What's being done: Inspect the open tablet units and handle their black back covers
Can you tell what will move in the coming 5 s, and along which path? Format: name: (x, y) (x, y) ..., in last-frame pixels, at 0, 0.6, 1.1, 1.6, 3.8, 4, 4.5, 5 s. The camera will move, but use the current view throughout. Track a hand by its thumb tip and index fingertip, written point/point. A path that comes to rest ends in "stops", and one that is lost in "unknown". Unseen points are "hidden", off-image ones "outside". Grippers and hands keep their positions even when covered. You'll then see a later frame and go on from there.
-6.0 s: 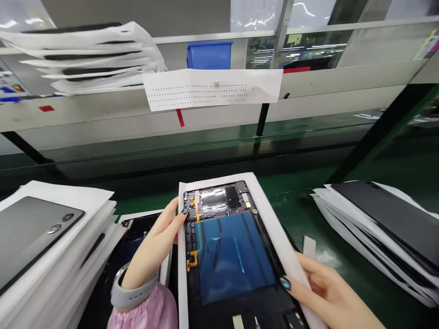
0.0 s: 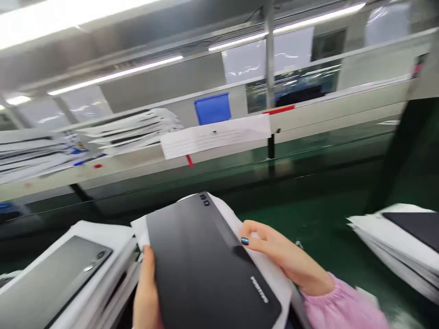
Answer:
black tablet back cover with white foam sheet: (206, 270) (218, 270) (215, 269) (217, 272) (227, 238) (221, 239) (215, 248) (229, 257)
right hand: (239, 240)/(245, 246) (237, 235)/(238, 232) (236, 238)/(229, 235) (235, 235)/(231, 241) (221, 317)/outside (242, 262)/(245, 279) (257, 204)/(253, 244) (231, 239)/(224, 237)

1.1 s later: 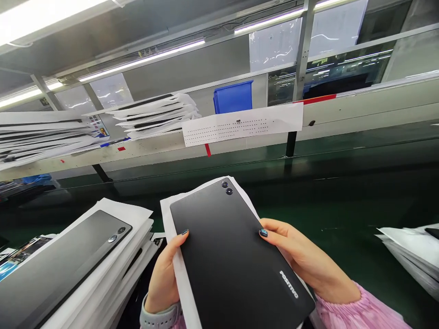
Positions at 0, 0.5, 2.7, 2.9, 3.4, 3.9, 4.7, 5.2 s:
black tablet back cover with white foam sheet: (232, 259) (232, 262) (242, 231) (237, 231) (231, 239) (245, 250) (242, 228) (248, 246)
left hand: (190, 235)/(198, 232) (186, 228)/(199, 221) (211, 231)/(228, 223) (210, 230)/(216, 221) (209, 235)/(217, 226) (222, 251)/(223, 226) (219, 250)/(219, 244) (221, 251)/(223, 254)
right hand: (256, 232)/(246, 228) (254, 229)/(248, 234) (238, 305)/outside (260, 256)/(262, 273) (281, 201)/(272, 240) (248, 232)/(240, 230) (269, 220)/(263, 211) (275, 224)/(267, 223)

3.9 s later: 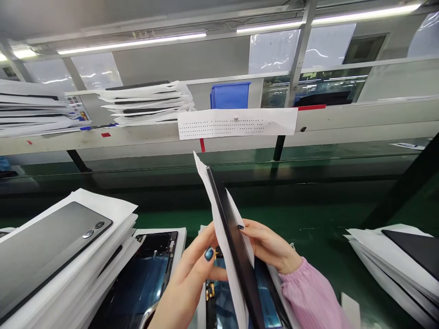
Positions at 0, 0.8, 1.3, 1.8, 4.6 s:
black tablet back cover with white foam sheet: (233, 247) (232, 225) (237, 243) (214, 277) (209, 283)
left hand: (211, 248)/(213, 223) (209, 247)/(208, 241) (211, 247)/(212, 251) unknown
right hand: (237, 230)/(229, 227) (259, 218)/(253, 209) (264, 222)/(256, 221) (289, 274)/(263, 248) (329, 280)/(313, 275)

